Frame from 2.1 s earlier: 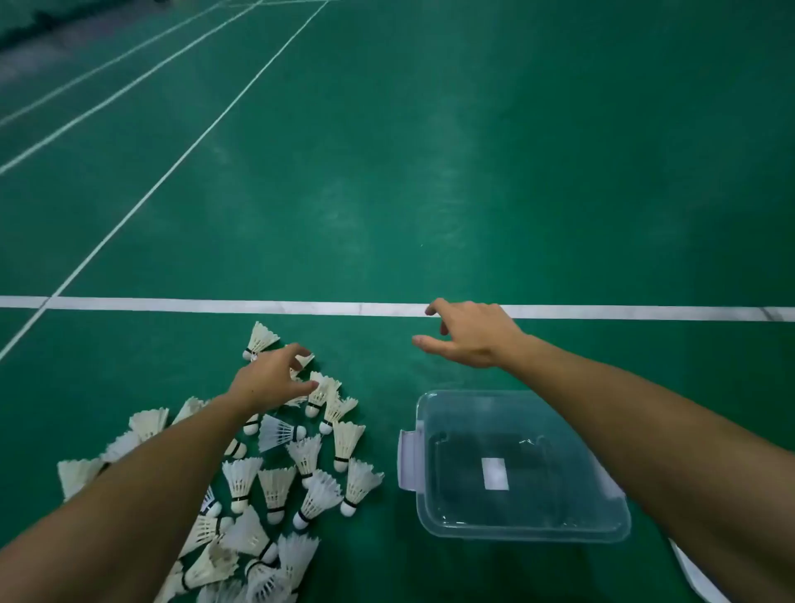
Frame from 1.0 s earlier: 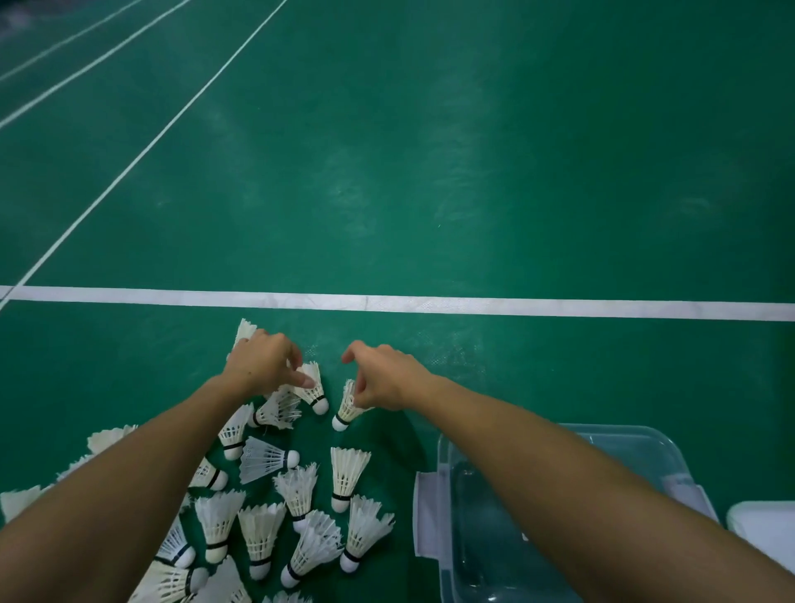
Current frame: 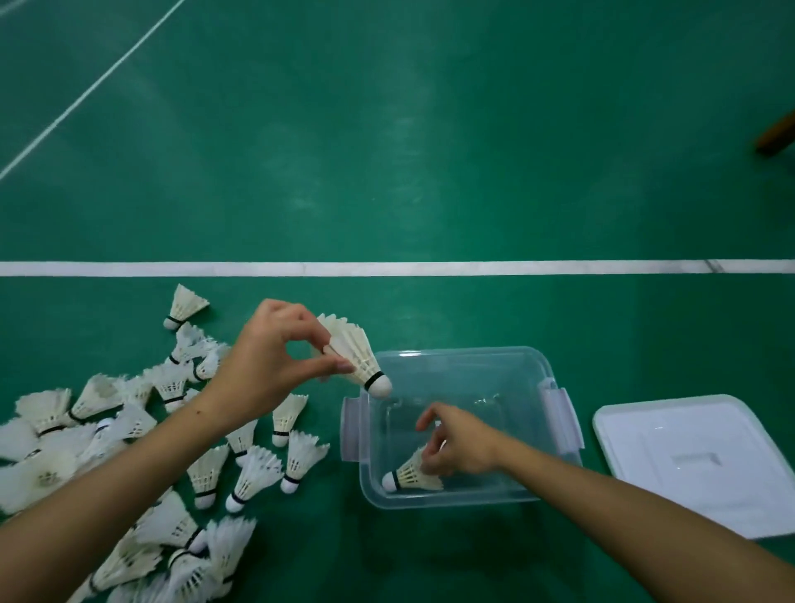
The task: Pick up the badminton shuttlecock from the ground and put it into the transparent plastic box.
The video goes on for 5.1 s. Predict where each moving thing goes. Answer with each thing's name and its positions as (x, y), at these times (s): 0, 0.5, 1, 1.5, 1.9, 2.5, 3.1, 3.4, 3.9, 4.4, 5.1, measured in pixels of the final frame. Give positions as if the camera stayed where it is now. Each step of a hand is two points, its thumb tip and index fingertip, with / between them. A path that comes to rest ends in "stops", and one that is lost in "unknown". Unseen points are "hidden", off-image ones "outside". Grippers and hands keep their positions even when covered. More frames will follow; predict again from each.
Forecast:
white feather shuttlecock: (358, 357) (402, 386) (428, 406) (466, 431) (435, 466) (433, 473) stops
white feather shuttlecock: (329, 336) (377, 346) (402, 366) (372, 347) (387, 337) (452, 388) (497, 434) (468, 465) (455, 467) stops
left hand: (346, 372)/(330, 362) (397, 396)/(380, 376) (432, 401)/(425, 370) (371, 348)/(384, 337) (386, 346)/(376, 330) (454, 398)/(457, 353) (435, 464)/(462, 400) (428, 470)/(452, 405) (451, 458)/(463, 389) (259, 413)/(248, 368) (233, 430)/(235, 403)
right hand: (428, 468)/(422, 430) (436, 410)/(436, 377) (439, 400)/(436, 366) (483, 436)/(493, 433) (448, 476)/(457, 463) (477, 408)/(480, 372) (516, 436)/(503, 400) (486, 467)/(478, 429) (466, 477)/(466, 426) (347, 384)/(349, 356) (294, 391)/(267, 371)

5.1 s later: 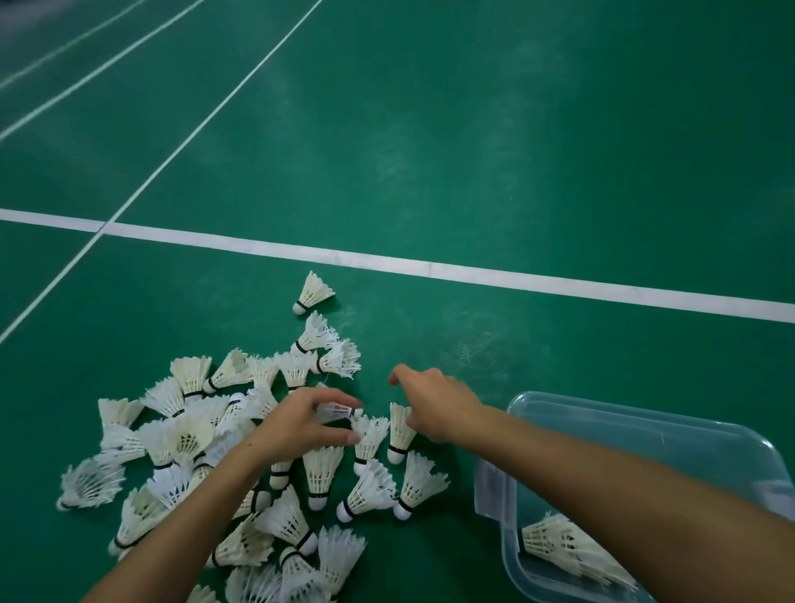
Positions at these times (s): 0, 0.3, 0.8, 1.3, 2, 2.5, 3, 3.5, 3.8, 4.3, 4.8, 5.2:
white feather shuttlecock: (400, 431) (403, 422) (613, 432) (561, 478) (555, 481) stops
white feather shuttlecock: (368, 441) (370, 449) (455, 426) (509, 453) (602, 484) (594, 470) (646, 474) (567, 477) stops
white plastic shuttlecock: (335, 412) (359, 408) (422, 383) (489, 399) (610, 410) (607, 393) (545, 379) (559, 389) (617, 441) (684, 472) (618, 472) (602, 474)
left hand: (363, 439)/(364, 408) (380, 445)/(370, 436) (437, 433)/(433, 415) (503, 453)/(493, 432) (619, 466)/(600, 442) (639, 474)/(612, 409) (541, 393)/(558, 375) (565, 416)/(544, 405) (609, 470)/(619, 443) (650, 494)/(680, 428) (612, 489)/(630, 432) (560, 464)/(565, 414)
right hand: (422, 406)/(395, 378) (420, 402)/(393, 375) (644, 450)/(657, 397) (578, 488)/(582, 460) (624, 485)/(626, 417) (631, 481)/(621, 424) (670, 487)/(671, 485) (584, 493)/(591, 484) (659, 488)/(656, 454) (694, 490)/(693, 481) (636, 481)/(634, 460) (626, 484)/(633, 455)

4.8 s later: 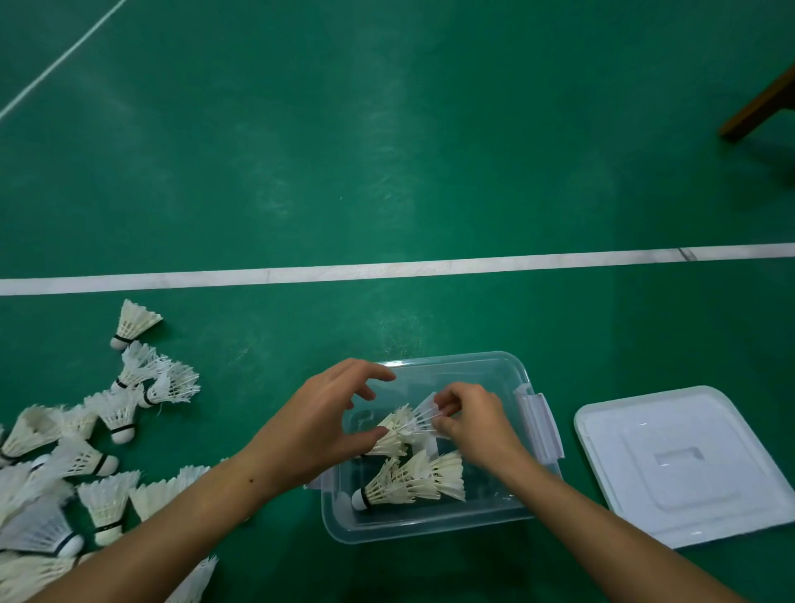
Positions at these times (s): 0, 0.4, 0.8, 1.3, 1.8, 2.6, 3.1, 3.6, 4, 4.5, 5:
white feather shuttlecock: (237, 495) (237, 495) (237, 495) (220, 495) (192, 455) (459, 407) (428, 421) (433, 424) stops
white feather shuttlecock: (186, 512) (186, 512) (186, 512) (186, 512) (156, 453) (334, 409) (359, 412) (425, 409) (479, 387) (491, 392) (472, 407)
white feather shuttlecock: (154, 497) (154, 497) (154, 497) (154, 497) (132, 508) (308, 472) (327, 470) (380, 451) (396, 451) (403, 455) (383, 462)
left hand: (389, 430)/(394, 378) (345, 423)/(343, 378) (199, 448)/(187, 399) (177, 512)/(196, 459) (145, 479)/(134, 475) (316, 443)/(301, 437) (343, 442)/(332, 440) (410, 423)/(410, 417) (418, 426)/(437, 368) (435, 441)/(459, 393) (428, 436)/(446, 401)
right hand: (438, 419)/(437, 403) (432, 424)/(438, 399) (301, 398)/(300, 372) (225, 469)/(211, 442) (208, 454)/(185, 406) (485, 421)/(470, 377) (441, 434)/(434, 394) (428, 435)/(425, 383) (479, 414)/(487, 399) (488, 420)/(505, 386) (466, 417)/(478, 390)

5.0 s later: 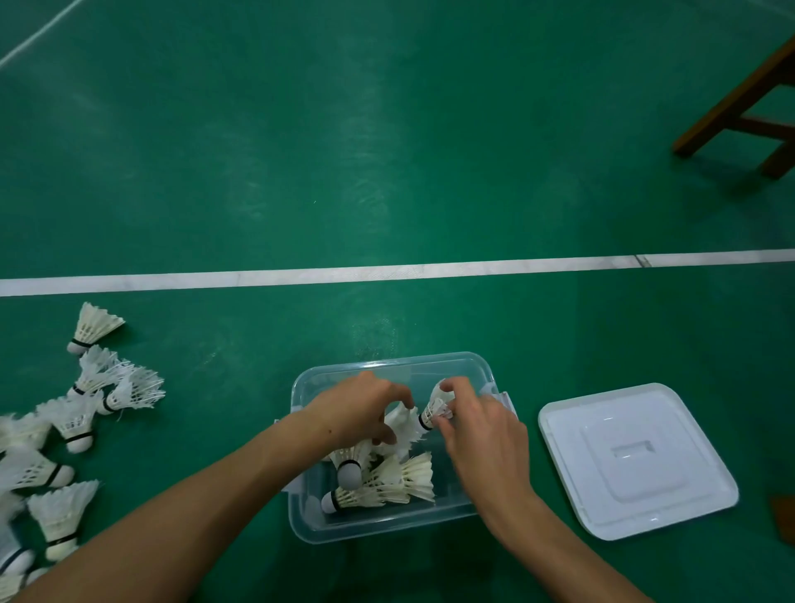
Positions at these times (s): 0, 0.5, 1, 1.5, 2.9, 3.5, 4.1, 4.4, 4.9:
white feather shuttlecock: (439, 405) (413, 414) (415, 416) (418, 419) hidden hidden hidden hidden hidden
white feather shuttlecock: (352, 463) (349, 472) (378, 446) (444, 428) (413, 422) stops
white plastic shuttlecock: outside outside outside outside outside outside outside outside (8, 529)
white feather shuttlecock: (38, 470) (38, 470) (38, 470) (38, 470) (38, 470) (38, 470) (38, 470) (38, 470) (25, 460)
left hand: (396, 434)/(414, 400) (395, 434)/(418, 384) (431, 390)/(429, 346) (426, 398)/(433, 370) (402, 486)/(410, 434) (354, 431)/(344, 378) (16, 526)/outside outside (9, 492)/outside
right hand: (432, 415)/(444, 388) (429, 423)/(431, 399) (419, 448)/(421, 398) (459, 440)/(467, 398) (418, 494)/(420, 438) (381, 415)/(381, 375) (115, 470)/(118, 436) (67, 499)/(61, 470) (80, 505)/(47, 468)

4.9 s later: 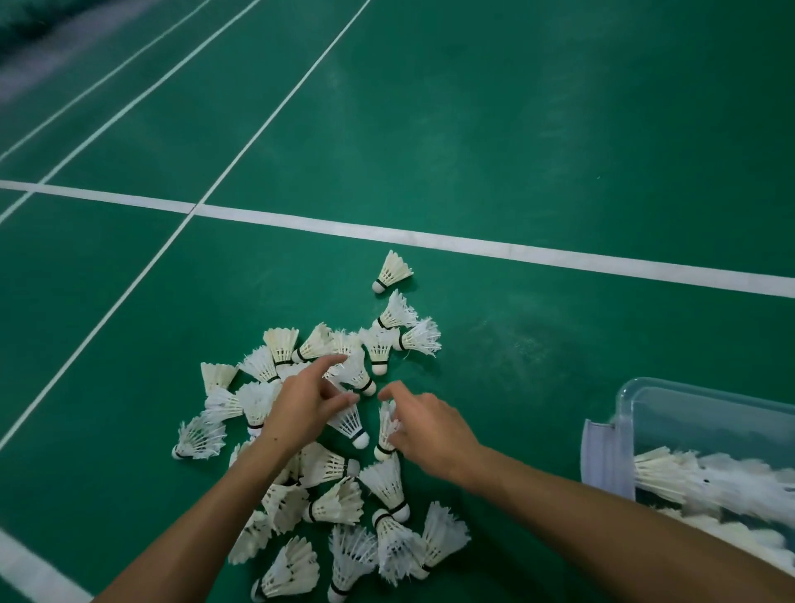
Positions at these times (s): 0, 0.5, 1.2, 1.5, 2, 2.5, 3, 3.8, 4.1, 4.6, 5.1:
white feather shuttlecock: (388, 430) (640, 414) (649, 474) (660, 465) (660, 465) (660, 465) (660, 465) (660, 465) (660, 465) (660, 465) hidden
white plastic shuttlecock: (347, 423) (442, 412) (589, 483) (616, 500) (682, 489) (670, 445) (742, 457) (757, 494) (730, 489) (771, 529) (771, 529)
white feather shuttlecock: (354, 372) (461, 358) (647, 409) (701, 437) (780, 469) (692, 497) (720, 509) (720, 509) (720, 509) (720, 509) hidden
left hand: (357, 397)/(347, 359) (465, 378)/(460, 382) (650, 443)/(641, 435) (703, 462)/(680, 459) (783, 467)/(781, 442) (729, 436)/(711, 402) (774, 461)/(793, 415) (733, 497)/(763, 442) (733, 492)/(761, 439) (664, 415)/(642, 346) (361, 367)/(346, 344)
right hand: (400, 428)/(382, 389) (666, 432)/(681, 374) (666, 509)/(659, 461) (686, 521)/(690, 452) (788, 488)/outside (694, 496)/(696, 450) (776, 507)/outside (760, 506)/(774, 451) (725, 507)/(731, 448) (742, 420)/(757, 352) (459, 361)/(459, 340)

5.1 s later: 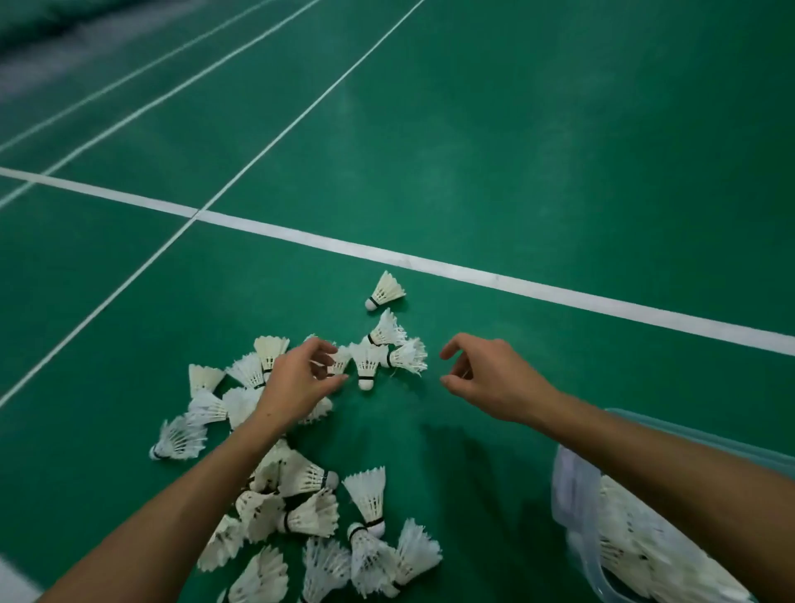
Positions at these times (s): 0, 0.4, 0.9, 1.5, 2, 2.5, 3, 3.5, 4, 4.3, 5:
frayed white feather shuttlecock: (406, 357) (398, 353) (451, 355) outside (777, 554) (723, 541) outside outside hidden hidden hidden
white feather shuttlecock: (366, 364) (366, 364) (413, 364) (724, 473) (714, 493) (712, 495) (784, 527) (780, 540) (759, 546) hidden hidden
white feather shuttlecock: (338, 362) (334, 383) (377, 389) (657, 510) (651, 528) (644, 521) (711, 514) (698, 515) (709, 524) outside outside
left hand: (348, 378)/(336, 354) (355, 370)/(357, 349) (406, 372)/(396, 361) (711, 486)/(689, 467) (704, 504)/(684, 482) (701, 508)/(684, 492) (780, 519)/(791, 503) (749, 510)/(758, 477) (759, 522)/(770, 478) outside outside/(774, 586)
right hand: (442, 378)/(444, 358) (404, 362)/(402, 330) (461, 364)/(461, 326) outside (773, 565)/(791, 514) (710, 558)/(719, 497) (794, 543)/outside (792, 562)/outside (782, 574)/outside outside outside

